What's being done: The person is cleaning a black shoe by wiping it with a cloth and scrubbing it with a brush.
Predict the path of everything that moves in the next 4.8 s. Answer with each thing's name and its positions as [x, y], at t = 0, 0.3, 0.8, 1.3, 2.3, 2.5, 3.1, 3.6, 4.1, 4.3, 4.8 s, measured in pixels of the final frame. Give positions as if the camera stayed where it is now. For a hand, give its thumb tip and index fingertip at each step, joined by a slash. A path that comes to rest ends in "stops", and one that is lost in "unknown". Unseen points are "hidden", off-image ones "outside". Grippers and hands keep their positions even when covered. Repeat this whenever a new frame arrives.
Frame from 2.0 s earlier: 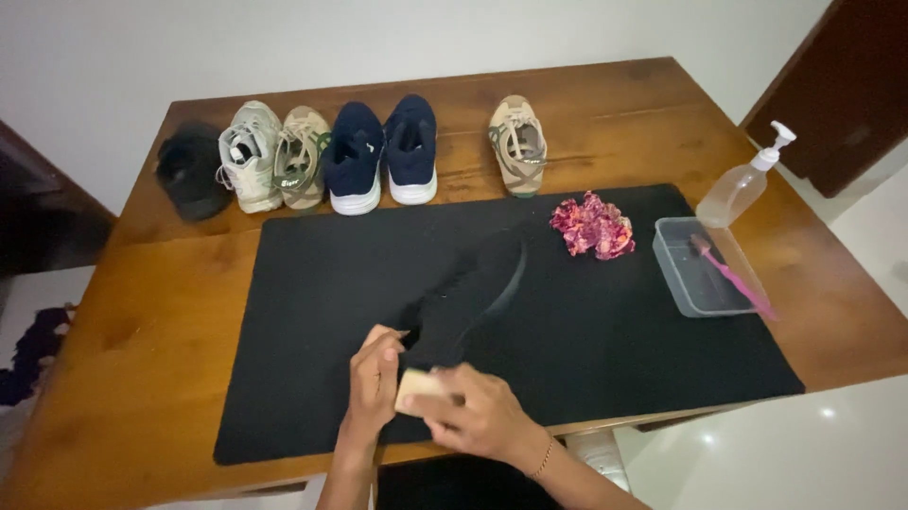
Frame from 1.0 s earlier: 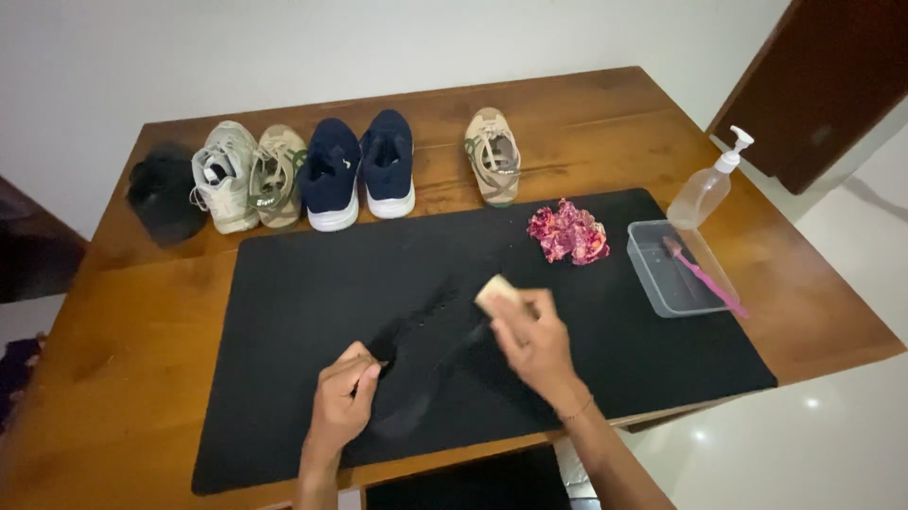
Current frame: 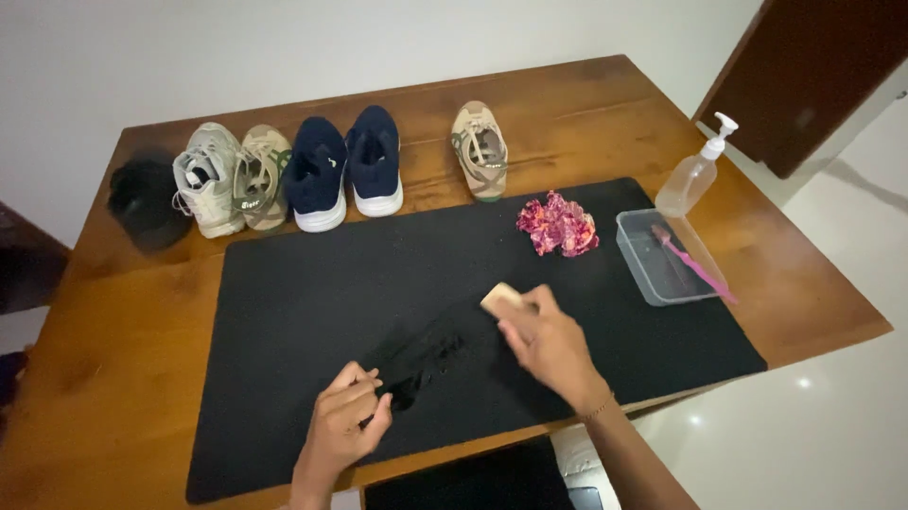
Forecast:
black sneaker: [433, 357] [434, 356] [440, 362] [439, 351] [433, 357] [431, 357] [436, 357] [443, 344] [436, 343] [432, 347] [414, 370]
wooden scrub brush: [511, 309] [521, 308] [563, 334] [527, 294] [485, 291] [486, 294] [487, 302] [556, 295] [498, 360] [489, 363] [459, 392]
left hand: [393, 397]/[363, 429] [390, 396]/[369, 423] [374, 403]/[375, 409] [411, 420]/[411, 422] [415, 426]/[420, 438] [415, 424]/[418, 436] [410, 419]/[419, 430] [385, 374]/[380, 399] [397, 269]/[397, 273] [403, 273]/[401, 274] [426, 299]/[419, 310]
right hand: [505, 327]/[492, 305] [512, 324]/[502, 298] [560, 337]/[560, 310] [520, 309]/[526, 278] [480, 313]/[468, 284] [478, 319]/[474, 283] [479, 326]/[474, 295] [554, 305]/[550, 278] [502, 365]/[499, 339] [494, 372]/[490, 343] [469, 405]/[456, 376]

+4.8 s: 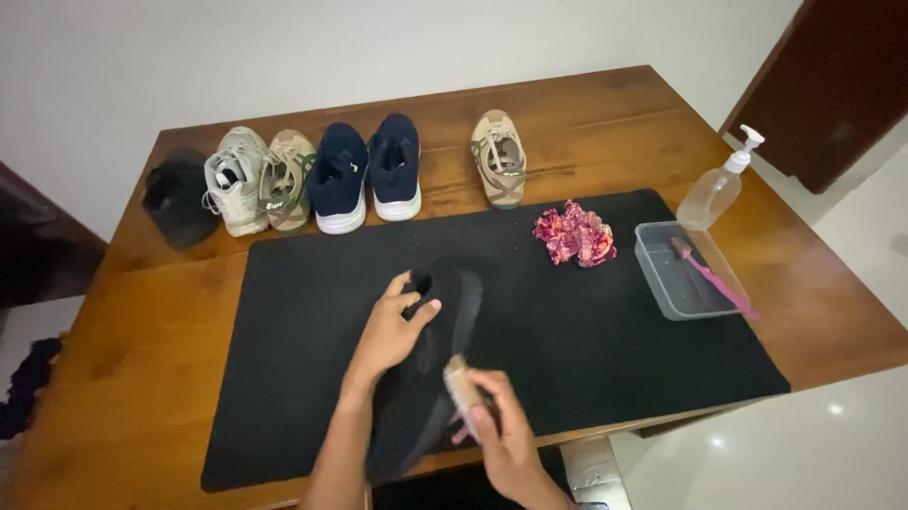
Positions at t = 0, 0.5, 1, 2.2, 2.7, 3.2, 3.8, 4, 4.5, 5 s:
black sneaker: [423, 371] [413, 402] [416, 405] [417, 408] [420, 403] [419, 336] [406, 346] stops
wooden scrub brush: [465, 395] [472, 343] [478, 342] [498, 338] [523, 333] [550, 346] [536, 343] [508, 325] [506, 323] [504, 316]
left hand: [436, 301]/[430, 312] [444, 314]/[456, 295] [444, 320]/[461, 298] [445, 319]/[476, 323] [481, 351]/[432, 354] [462, 355]/[429, 330] [498, 325]/[481, 307] [489, 346]/[483, 315] [484, 350]/[486, 316] [481, 350]/[484, 319]
right hand: [475, 408]/[463, 378] [467, 374]/[454, 344] [477, 369]/[472, 348] [491, 364]/[486, 334] [516, 355]/[511, 327] [545, 359]/[542, 331] [538, 350]/[539, 318] [507, 334]/[516, 292] [504, 332]/[520, 288] [500, 327]/[515, 281]

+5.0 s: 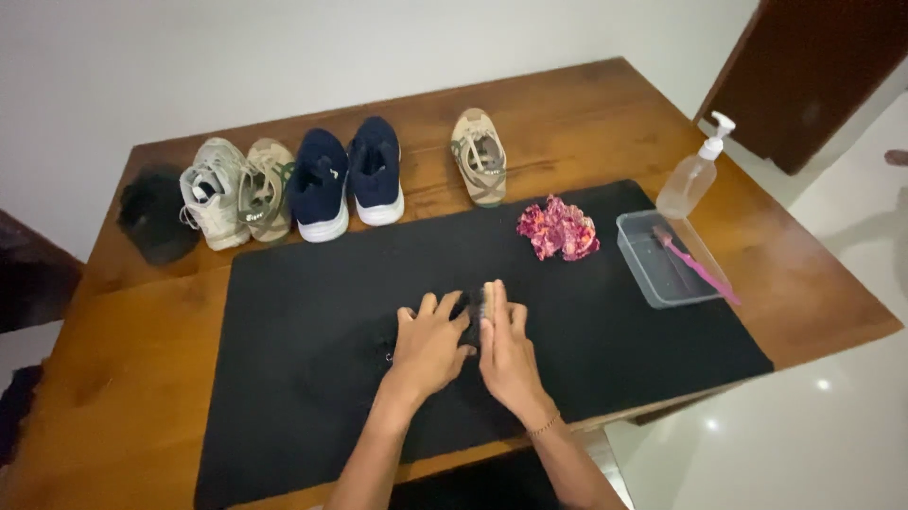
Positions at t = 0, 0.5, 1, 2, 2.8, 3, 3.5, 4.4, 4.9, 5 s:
black sneaker: [393, 350] [399, 327] [419, 319] [408, 358] [407, 351] [416, 363] [420, 354] [426, 365] [416, 379] [426, 379]
wooden scrub brush: [490, 315] [576, 298] [654, 246] [471, 434] [415, 376] [430, 349] [394, 456] [523, 291] [514, 313] [519, 306]
left hand: [469, 349]/[470, 319] [498, 324]/[473, 315] [500, 352]/[484, 355] [426, 434]/[394, 441] [357, 407]/[379, 418] [361, 406]/[372, 432] [366, 408]/[379, 429] [383, 421]/[361, 441] [423, 437]/[386, 462] [398, 449]/[400, 469]
right hand: [486, 326]/[499, 280] [574, 313]/[587, 273] [649, 248]/[651, 246] [478, 451]/[459, 412] [419, 393]/[399, 374] [433, 368]/[413, 346] [399, 477]/[372, 466] [519, 299]/[512, 277] [511, 321]/[504, 298] [515, 314]/[510, 290]

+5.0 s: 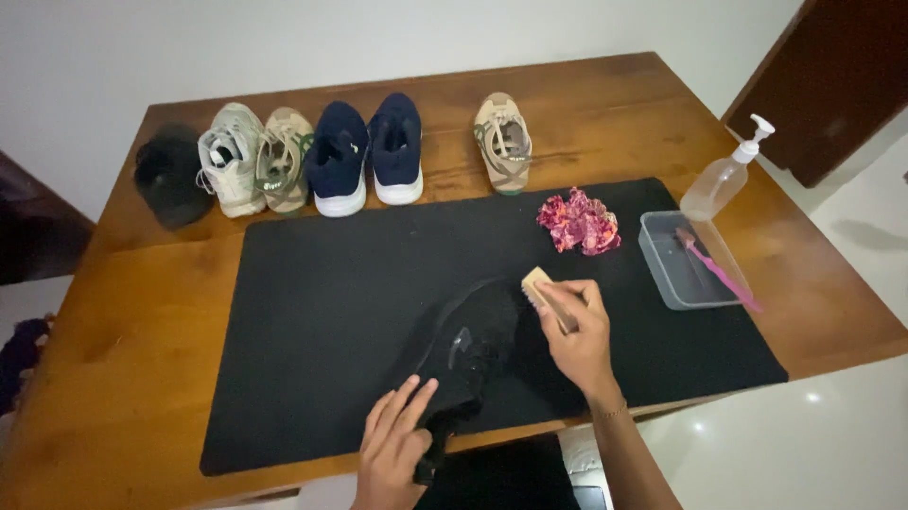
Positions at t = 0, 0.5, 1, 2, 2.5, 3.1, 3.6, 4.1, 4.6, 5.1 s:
black sneaker: [454, 366] [458, 366] [459, 376] [463, 379] [459, 374] [461, 364] [461, 362] [460, 371] [460, 360] [443, 340]
wooden scrub brush: [549, 299] [496, 320] [507, 318] [491, 350] [483, 361] [532, 300] [542, 298] [481, 360] [496, 339] [697, 236]
left hand: [424, 434]/[424, 453] [434, 448]/[432, 460] [450, 452]/[443, 465] [453, 452]/[446, 466] [450, 455]/[447, 462] [442, 430]/[437, 451] [447, 467]/[437, 452] [443, 443]/[443, 457] [436, 438]/[442, 446] [437, 411]/[414, 419]
right hand: [544, 306]/[541, 283] [498, 347]/[485, 324] [509, 339]/[489, 317] [492, 376]/[475, 355] [483, 390]/[466, 368] [524, 323]/[516, 293] [533, 319]/[531, 287] [483, 388]/[460, 363] [497, 364]/[473, 339] [683, 241]/[686, 229]

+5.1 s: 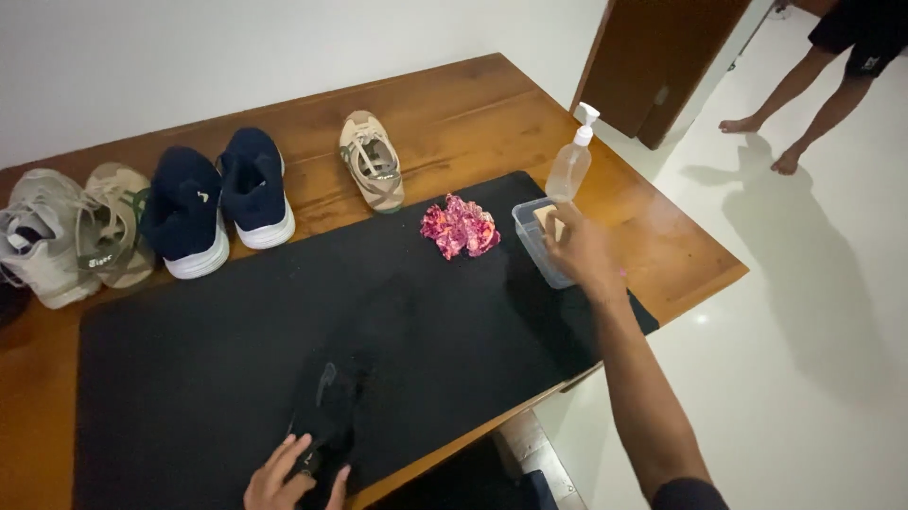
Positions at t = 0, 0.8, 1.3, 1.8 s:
black sneaker: [340, 385] [335, 411] stops
wooden scrub brush: [555, 224] [380, 393] [364, 366] [390, 338]
left hand: [349, 464]/[325, 482] [293, 454]/[271, 484] [278, 452]/[276, 464] [283, 457]/[272, 481]
right hand: [544, 231]/[545, 219] [390, 419]/[371, 387] [365, 391]/[348, 365] [396, 367]/[380, 333]

